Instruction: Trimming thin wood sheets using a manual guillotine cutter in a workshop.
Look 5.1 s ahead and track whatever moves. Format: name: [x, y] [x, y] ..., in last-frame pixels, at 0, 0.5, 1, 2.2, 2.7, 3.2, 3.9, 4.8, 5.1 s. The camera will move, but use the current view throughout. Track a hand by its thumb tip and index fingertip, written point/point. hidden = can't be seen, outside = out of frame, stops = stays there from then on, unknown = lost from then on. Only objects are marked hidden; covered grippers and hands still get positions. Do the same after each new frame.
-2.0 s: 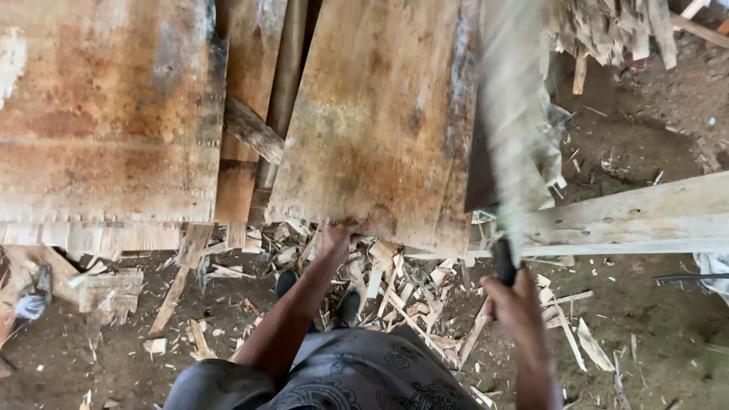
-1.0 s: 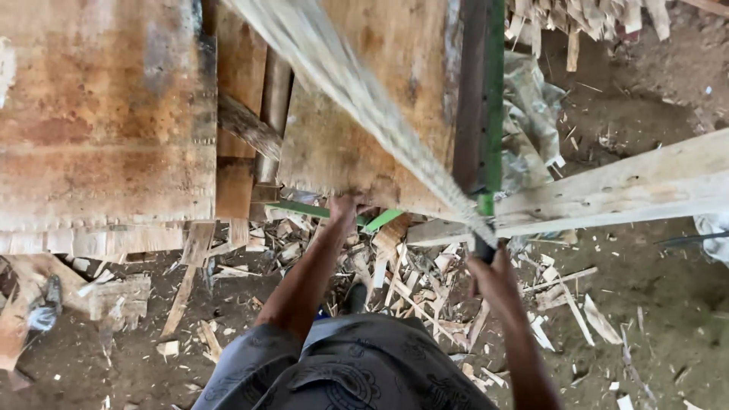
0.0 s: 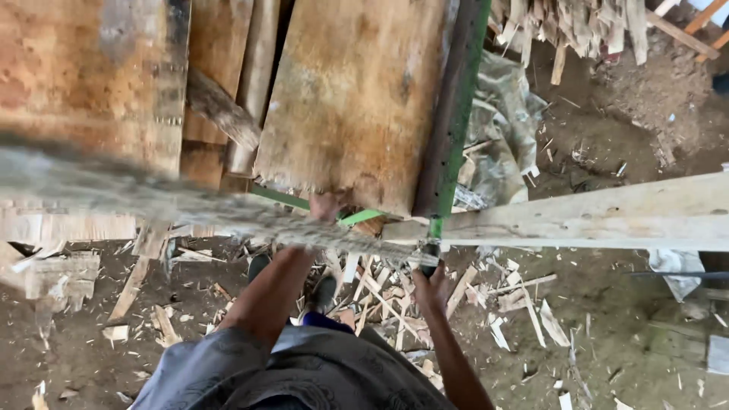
green guillotine blade lever with black handle: [452, 125] [485, 140] [465, 121] stops
tan rectangular wood sheet: [353, 91] [342, 111] [409, 104] [379, 44] [371, 51] [335, 56] [335, 56] [359, 52] [372, 66]
narrow tapered wood strip: hidden hidden hidden [404, 203] hidden hidden [62, 61] stops
left hand: [350, 188]/[346, 180] [341, 185]/[340, 180] [338, 199]/[344, 197] [320, 208]/[318, 203] [317, 214]/[321, 215] [327, 235]/[336, 232] [276, 229]/[286, 208] [298, 190]/[301, 188] [302, 216]/[311, 212]
right hand: [415, 271]/[432, 257] [490, 261]/[472, 249] [443, 188]/[437, 190] [535, 247]/[533, 248] unknown

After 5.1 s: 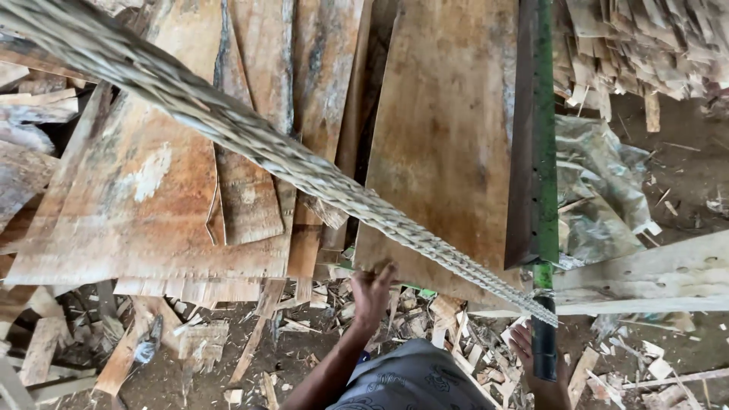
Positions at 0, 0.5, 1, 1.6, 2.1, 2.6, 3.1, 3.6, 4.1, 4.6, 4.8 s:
tan rectangular wood sheet: [442, 137] [432, 162] [444, 177] [417, 196] [303, 174] [10, 245] outside stops
narrow tapered wood strip: [245, 177] [245, 177] [245, 177] [245, 177] [245, 177] [245, 177] [245, 177] [245, 177] [235, 148] stops
left hand: [386, 263]/[394, 261] [308, 301]/[343, 306] [337, 279]/[344, 293] [368, 277]/[363, 265] [278, 329]/[280, 318] [9, 323]/outside [292, 247]/[262, 231] [306, 205]/[276, 192] [292, 202]/[271, 193] [294, 200]/[265, 191] [281, 196]/[264, 193]
right hand: [541, 334]/[530, 322] [474, 325]/[482, 317] [506, 337]/[498, 321] [470, 323]/[461, 308] [437, 278]/[431, 269] [219, 208]/[203, 187] [387, 305]/[380, 292] [432, 322]/[428, 312] [443, 324]/[442, 313] stops

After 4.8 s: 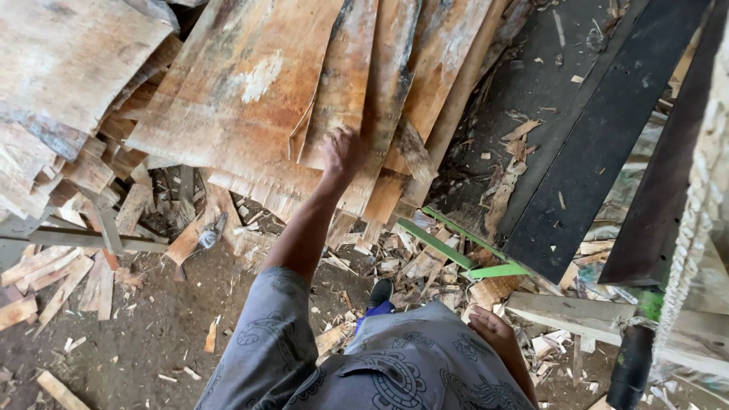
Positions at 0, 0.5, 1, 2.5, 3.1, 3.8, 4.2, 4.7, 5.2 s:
green guillotine blade lever with black handle: [666, 188] [666, 188] [704, 232] [684, 228] [633, 222] [676, 220] [671, 221] [683, 220] [658, 233]
narrow tapered wood strip: [344, 74] [436, 76] [565, 177] [611, 193] [620, 189] [585, 174] [521, 177] [506, 147] [506, 156]
left hand: [359, 141]/[342, 132] [370, 136]/[378, 137] [489, 218]/[500, 215] [552, 238]/[557, 207] [552, 246]/[559, 207] [496, 224]/[497, 210] [413, 178]/[422, 169] [429, 107]/[442, 90] [434, 107]/[447, 97]
right hand: [475, 318]/[474, 309] [495, 324]/[494, 314] [630, 386]/[624, 353] [601, 357]/[626, 345] [539, 343]/[561, 339] [580, 356]/[602, 346] [592, 353]/[616, 338] [613, 351]/[634, 332] [584, 359]/[600, 348]

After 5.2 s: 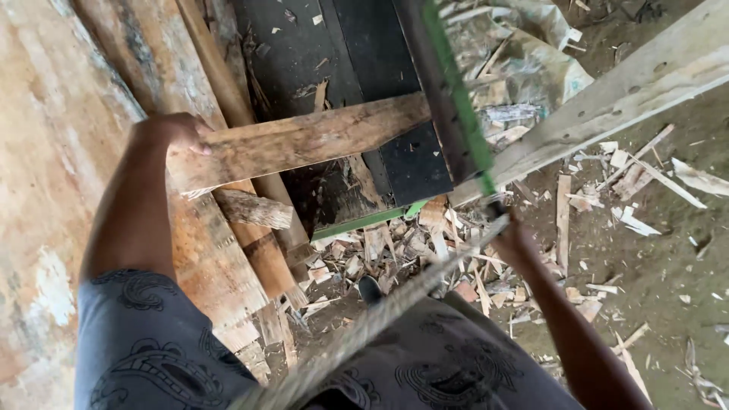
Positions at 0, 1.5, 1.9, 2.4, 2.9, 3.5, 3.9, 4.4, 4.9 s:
green guillotine blade lever with black handle: [447, 97] hidden [387, 58] [391, 74] [386, 58] [359, 66] stops
narrow tapered wood strip: [302, 139] outside outside outside outside outside outside outside hidden
wide orange wood sheet with white patch: [57, 194] [57, 194] [57, 194] [42, 247] [82, 237] [147, 219] [145, 208] [148, 197] [226, 153]
left hand: [210, 156]/[213, 133] outside [239, 289]/[182, 287] [213, 306]/[208, 300] [222, 280]/[224, 278] [295, 313]/[301, 304] [212, 381]/[230, 356] [211, 357]/[217, 348] [207, 342]/[221, 332]

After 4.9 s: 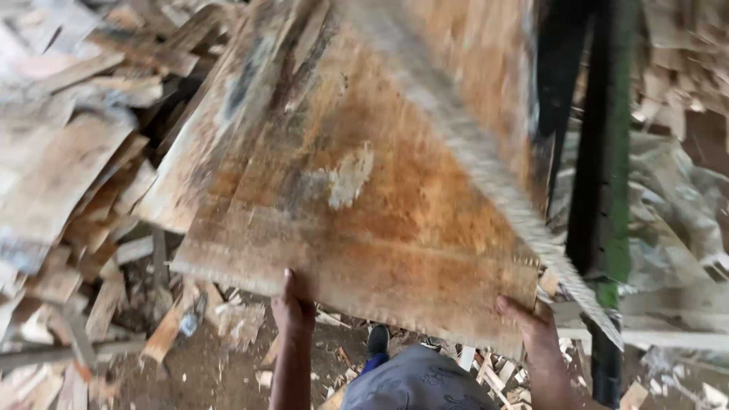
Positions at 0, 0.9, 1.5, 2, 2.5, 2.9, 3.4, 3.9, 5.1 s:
green guillotine blade lever with black handle: [605, 171] [605, 171] [648, 178] [625, 174] [613, 189] [597, 196] [577, 189] [621, 178] [634, 187]
wide orange wood sheet with white patch: [387, 159] [459, 178] [458, 174] [452, 161] [458, 152] [465, 148] [454, 144] [449, 142] [463, 191]
left hand: [289, 271]/[300, 272] [388, 318]/[389, 306] [405, 303]/[409, 289] [415, 268]/[419, 264] [425, 243]/[426, 237] [427, 230]/[429, 227] [426, 229]/[425, 221] [421, 233]/[426, 226] [389, 306]/[398, 262]
right hand: [505, 301]/[501, 291] [639, 356]/[594, 334] [611, 358]/[628, 327] [592, 349]/[609, 324] [606, 349]/[622, 329] [556, 353]/[589, 325] [541, 347]/[574, 332] [606, 342]/[608, 334] [531, 317]/[542, 297]

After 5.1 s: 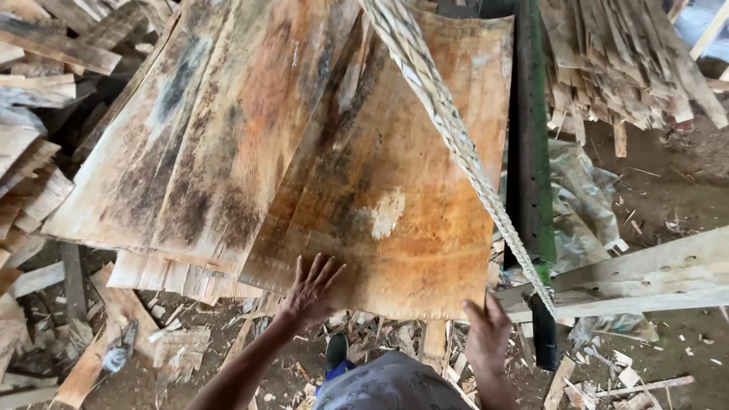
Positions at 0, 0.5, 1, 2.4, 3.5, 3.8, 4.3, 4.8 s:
green guillotine blade lever with black handle: [532, 177] [532, 177] [532, 177] [532, 177] [519, 168] [505, 175] [499, 185] [515, 178]
wide orange wood sheet with white patch: [393, 182] [397, 173] [368, 135] [406, 169] [395, 163] [406, 162] [397, 159] [399, 154]
left hand: [337, 308]/[343, 262] [373, 284]/[375, 255] [360, 275]/[359, 255] [363, 288]/[375, 278] [377, 259]/[377, 250] [379, 251]/[380, 245] [379, 241]/[374, 229] [373, 243]/[374, 233]
right hand: [467, 299]/[476, 280] [408, 205]/[410, 181] [300, 277]/[305, 253] [490, 332]/[488, 331] [517, 314]/[534, 291] [493, 319]/[517, 289] [493, 327]/[514, 300] [504, 327]/[520, 301]

